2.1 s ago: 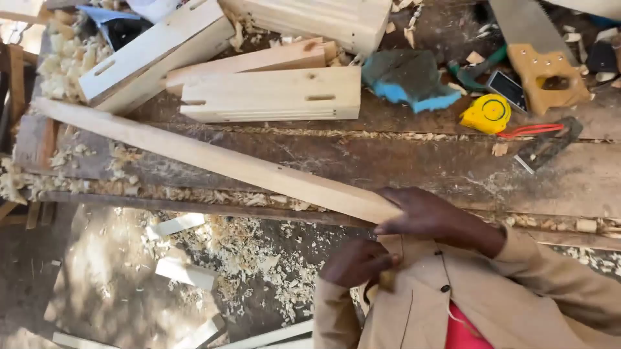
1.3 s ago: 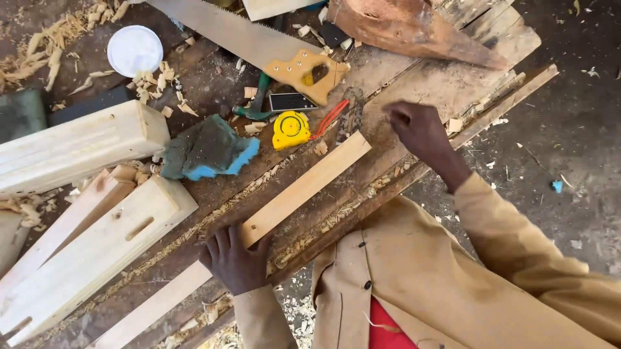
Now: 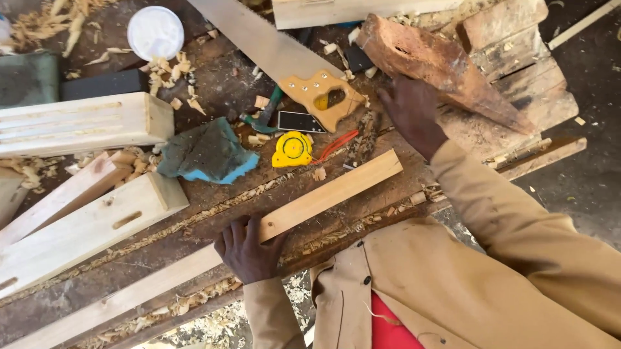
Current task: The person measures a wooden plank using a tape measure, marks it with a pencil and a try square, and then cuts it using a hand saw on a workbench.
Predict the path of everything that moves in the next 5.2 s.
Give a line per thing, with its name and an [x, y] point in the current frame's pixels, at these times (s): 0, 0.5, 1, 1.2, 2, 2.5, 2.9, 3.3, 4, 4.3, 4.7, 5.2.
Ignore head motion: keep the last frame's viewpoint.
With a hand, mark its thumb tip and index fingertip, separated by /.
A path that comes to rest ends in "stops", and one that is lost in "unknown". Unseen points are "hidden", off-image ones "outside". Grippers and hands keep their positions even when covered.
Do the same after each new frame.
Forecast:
long wooden plank: [209, 257] [186, 267] [152, 295] [168, 288] [220, 260] [265, 228] [288, 219] [308, 232] [296, 236] stops
reddish wooden club mallet: [441, 68] [436, 70] [300, 79] [226, 76] [224, 85] stops
yellow tape measure: [292, 149] [292, 149] [292, 149] [292, 149] [292, 149] [292, 148] [301, 152] [285, 206] [378, 226] [369, 240] [347, 249] [268, 263]
pencil: hidden hidden hidden hidden [413, 76] [394, 115] [376, 153] [386, 165] [395, 201] [381, 222] [504, 135] [459, 158]
left hand: [294, 225]/[259, 217] [288, 226]/[259, 215] [285, 234]/[251, 224] [287, 233]/[251, 223] [319, 227]/[287, 219] [335, 165]/[311, 151] [322, 164]/[286, 135] [266, 205]/[270, 186] [383, 254]/[361, 188] [376, 280]/[349, 203] [350, 273]/[355, 227] [273, 250]/[262, 263]
right hand: [376, 92]/[395, 101] [409, 99]/[458, 45] [300, 121]/[295, 92] [243, 113]/[259, 69] [410, 95]/[419, 89] [456, 105]/[441, 103] [374, 184]/[371, 160] [381, 206]/[385, 173] [392, 224]/[395, 215] [375, 240]/[364, 221] [493, 134]/[482, 125] [524, 107]/[520, 112]

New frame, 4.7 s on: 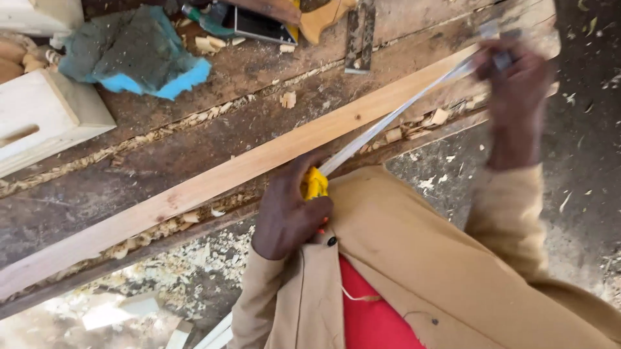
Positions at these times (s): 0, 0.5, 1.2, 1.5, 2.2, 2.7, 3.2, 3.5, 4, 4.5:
long wooden plank: [262, 158] [262, 158] [262, 158] [262, 158] [262, 158] [262, 158] [262, 158] [281, 154] [290, 139] [321, 127]
yellow tape measure: [315, 186] [225, 203] [247, 233] [244, 233] [246, 233] [248, 233] [232, 234] [224, 222] [151, 150] [183, 101]
pencil: [500, 58] [451, 80] [382, 112] [306, 154] [313, 147] [305, 154] [338, 172] [324, 140] [364, 109] [412, 107]
blue and dark green sponge: [134, 53] [134, 53] [134, 53] [134, 53] [134, 53] [134, 53] [134, 53] [134, 53] [134, 53] [146, 26]
left hand: [325, 203]/[330, 154] [231, 182]/[216, 196] [229, 178]/[225, 186] [227, 181]/[225, 187] [227, 181]/[225, 184] [227, 181]/[226, 187] [233, 185]/[229, 196] [249, 183]/[249, 170] [166, 124]/[147, 134] [218, 121]/[148, 81]
right hand: [487, 57]/[479, 44] [513, 38]/[508, 44] [377, 107]/[383, 110] [293, 159]/[287, 151] [296, 151]/[297, 149] [290, 159]/[287, 154] [320, 179]/[307, 178] [303, 171]/[309, 140] [341, 134]/[343, 104] [373, 130]/[399, 92]

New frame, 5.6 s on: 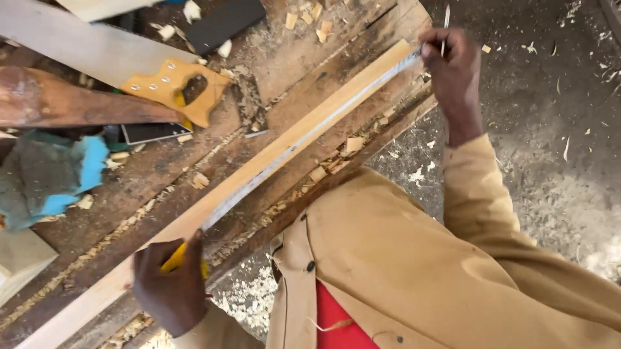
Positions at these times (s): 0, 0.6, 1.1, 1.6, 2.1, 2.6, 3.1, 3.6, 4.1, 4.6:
yellow tape measure: [182, 260] [202, 264] [210, 263] [205, 260] [206, 261] [206, 260] [205, 260] [207, 260] [204, 257] [226, 244]
pencil: [445, 29] [455, 15] [446, 42] [436, 38] [436, 36] [438, 35] [437, 36] [437, 37] [464, 13] [439, 33]
left hand: [196, 237]/[181, 245] [175, 236]/[176, 245] [185, 233]/[185, 244] [179, 231]/[179, 241] [178, 232]/[179, 243] [179, 232]/[178, 241] [179, 232]/[178, 240] [179, 232]/[180, 241] [177, 230]/[178, 239] [188, 224]/[183, 241]
right hand: [427, 47]/[423, 41] [456, 14]/[434, 13] [427, 48]/[423, 51] [422, 48]/[416, 50] [423, 46]/[416, 51] [421, 45]/[416, 50] [419, 46]/[413, 51] [423, 51]/[416, 53] [443, 21]/[443, 25] [411, 40]/[411, 41]

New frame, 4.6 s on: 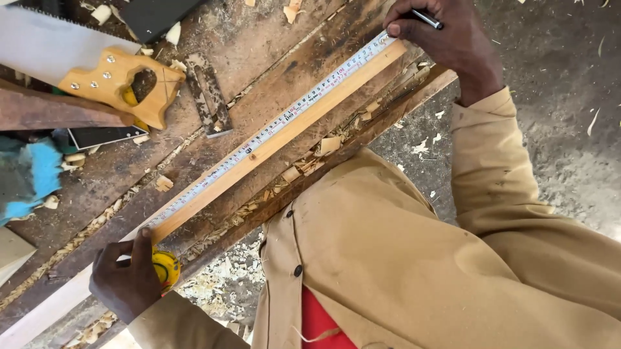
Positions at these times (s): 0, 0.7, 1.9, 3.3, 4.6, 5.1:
yellow tape measure: [163, 269] [148, 279] [147, 270] stops
pencil: [423, 17] [421, 32] hidden [185, 205] [179, 211] [210, 188]
left hand: [143, 230]/[139, 246] [147, 235]/[135, 253] [140, 230]/[123, 247] [131, 235]/[117, 252] stops
right hand: [388, 26]/[388, 26] [389, 41]/[384, 41] unknown

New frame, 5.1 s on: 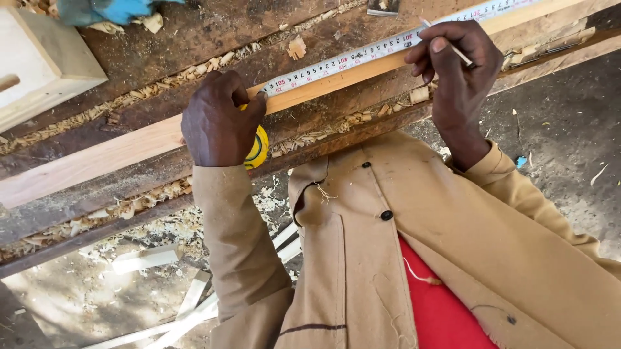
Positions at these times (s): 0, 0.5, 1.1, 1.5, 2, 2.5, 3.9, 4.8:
yellow tape measure: [255, 147] [190, 136] [179, 80] stops
pencil: [447, 42] outside outside outside [462, 65] [393, 81] [489, 97] outside
yellow and black try square: outside outside outside outside [296, 19] [318, 80] [403, 49] outside
left hand: [259, 96]/[243, 107] [203, 82]/[199, 84] [164, 24]/[157, 31] outside [300, 59]/[284, 25] [328, 124]/[323, 72] [413, 92]/[418, 33] [603, 27]/outside
right hand: [440, 35]/[424, 38] outside outside outside [448, 53]/[439, 52] [381, 74]/[376, 51] [475, 87]/[457, 80] outside

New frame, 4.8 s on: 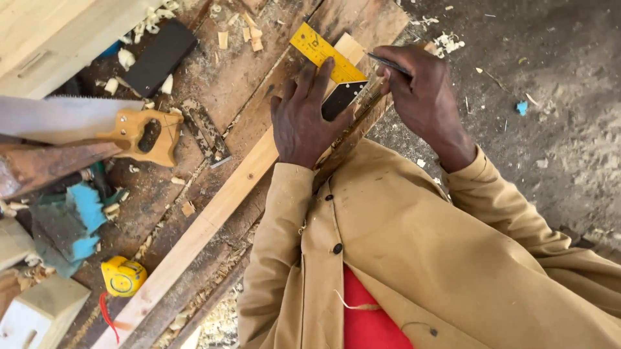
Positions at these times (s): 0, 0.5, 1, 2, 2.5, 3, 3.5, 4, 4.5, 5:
long wooden plank: [228, 194] [228, 194] [228, 194] [215, 224] [218, 218] [210, 222] [211, 222] [224, 217] stops
pencil: [390, 64] [385, 72] [381, 79] [363, 98] [337, 75] [359, 75] [367, 75] [374, 75] [381, 75] [377, 79]
yellow and black try square: [336, 70] [334, 68] [336, 69] [313, 97] [315, 94] [312, 92] [378, 60] [340, 101] [326, 93] [326, 91]
left hand: [352, 104]/[327, 59] [351, 106]/[326, 61] [358, 105]/[329, 59] [335, 128]/[312, 95] [334, 125]/[312, 92] [334, 129]/[312, 92] [294, 149]/[269, 130] [331, 138]/[290, 114] [349, 120]/[324, 88] [348, 121]/[323, 89]
right hand: [389, 64]/[376, 52] [363, 55]/[351, 56] [361, 78]/[359, 74] [346, 94]/[343, 96] [343, 75]/[332, 68] [363, 101]/[343, 100] [389, 82]/[388, 93] [363, 113]/[365, 124] [383, 79]/[367, 77] [378, 77]/[360, 65]

